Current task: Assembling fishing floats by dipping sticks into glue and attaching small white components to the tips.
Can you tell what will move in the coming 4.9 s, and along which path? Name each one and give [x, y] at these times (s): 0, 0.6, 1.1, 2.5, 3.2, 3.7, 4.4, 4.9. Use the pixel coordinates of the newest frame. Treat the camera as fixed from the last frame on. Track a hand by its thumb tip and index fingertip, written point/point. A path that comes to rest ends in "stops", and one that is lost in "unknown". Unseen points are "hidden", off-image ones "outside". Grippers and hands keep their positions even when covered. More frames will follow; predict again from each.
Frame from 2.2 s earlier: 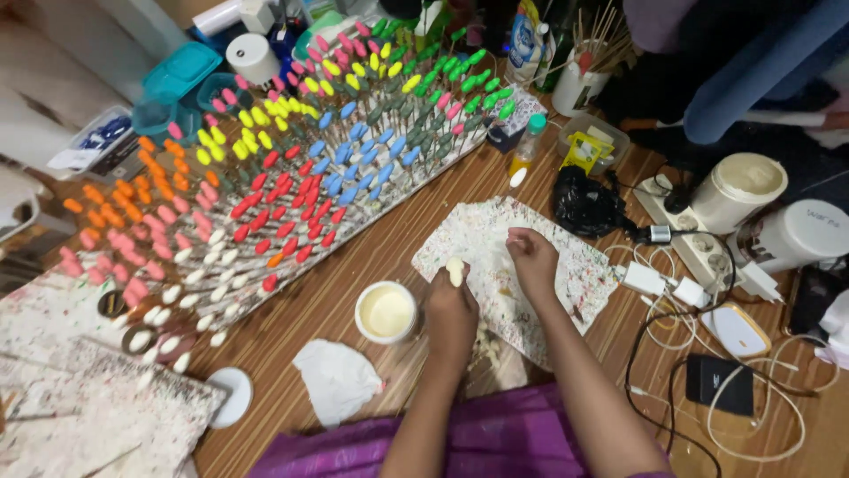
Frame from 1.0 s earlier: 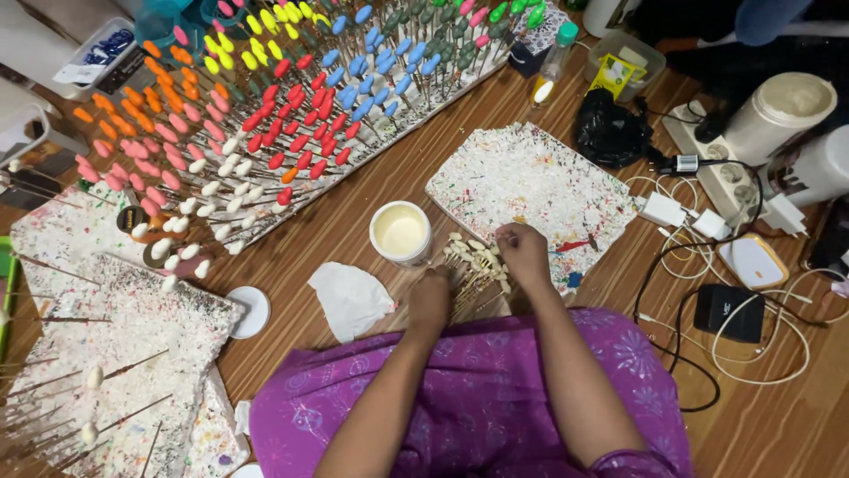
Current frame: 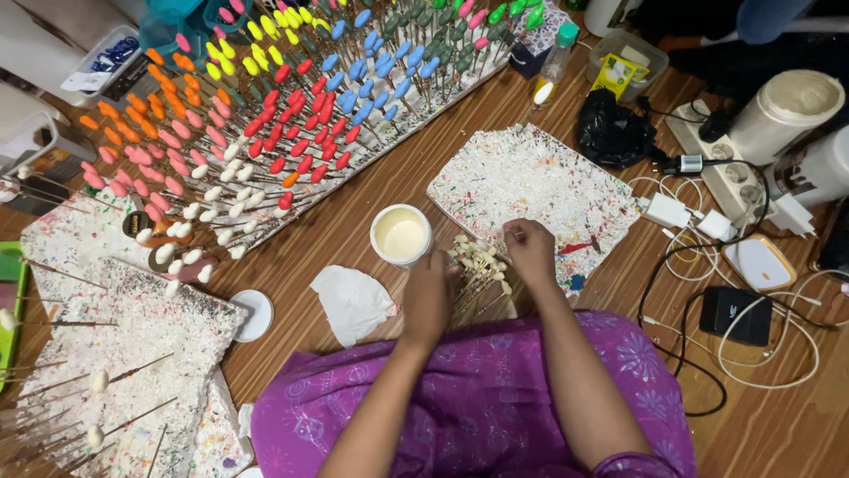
fishing float stick with white oval head: hidden hidden hidden [400, 246] [391, 248] [393, 264] [394, 252] [388, 246]
left hand: [455, 270]/[447, 264] [387, 232]/[394, 236] [404, 226]/[408, 232] [394, 281]/[395, 265] [388, 275]/[388, 266] [389, 295]/[389, 291] [394, 282]/[395, 275] [391, 282]/[393, 286]
right hand: [507, 236]/[505, 232] [505, 236]/[503, 232] [504, 236]/[501, 232] [426, 265]/[431, 243] stops

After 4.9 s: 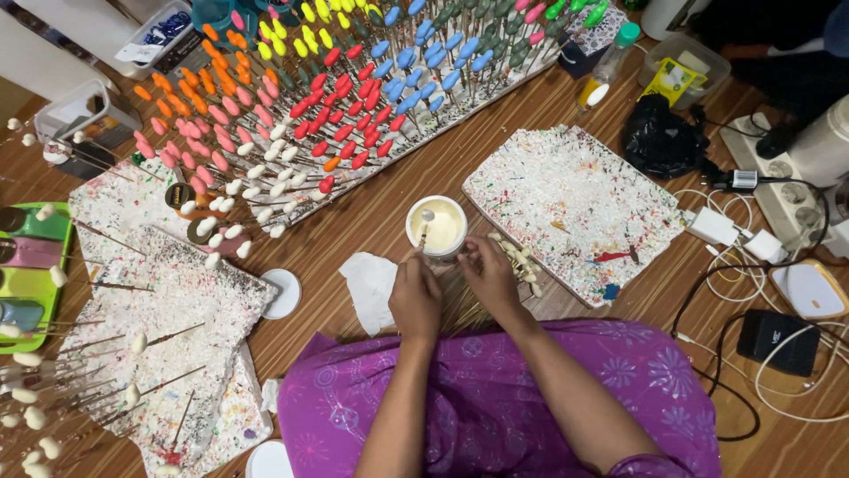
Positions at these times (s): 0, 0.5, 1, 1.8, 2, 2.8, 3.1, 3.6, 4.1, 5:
left hand: [423, 271]/[425, 275] [426, 272]/[428, 278] [428, 273]/[428, 272] [425, 271]/[428, 275] [424, 269]/[428, 279] [429, 271]/[430, 278] [425, 272]/[429, 278] [428, 274]/[430, 274] [427, 272]/[429, 269] [429, 266]/[429, 256]

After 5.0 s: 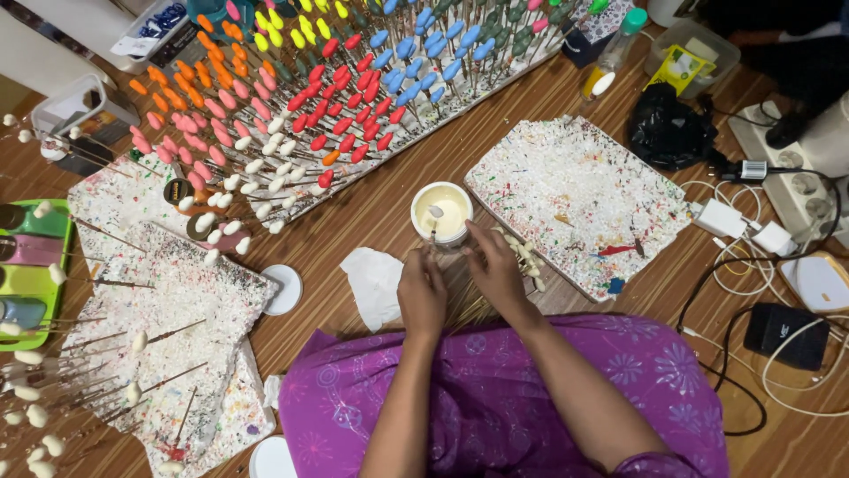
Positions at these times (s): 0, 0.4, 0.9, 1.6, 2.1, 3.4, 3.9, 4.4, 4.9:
fishing float stick with white oval head: [432, 232] [433, 234] [430, 234] [441, 235] [476, 238] [536, 212] [538, 221] [501, 235] [498, 237]
fishing float stick with cream oval head: hidden hidden hidden hidden hidden [453, 269] [439, 256] [428, 293] [436, 305]
left hand: [431, 261]/[430, 251] [433, 263]/[432, 259] [430, 264]/[431, 260] [440, 264]/[439, 254] [461, 261]/[459, 255] [448, 276]/[450, 274] [462, 252]/[460, 257] [485, 259]/[486, 249] [482, 257]/[482, 256]
right hand: [467, 252]/[464, 223] [472, 248]/[470, 222] [473, 248]/[469, 229] [467, 249]/[465, 242] [471, 247]/[471, 242] [524, 216]/[522, 213] [527, 226]/[525, 223] [497, 239]/[493, 240] [494, 242]/[494, 245]

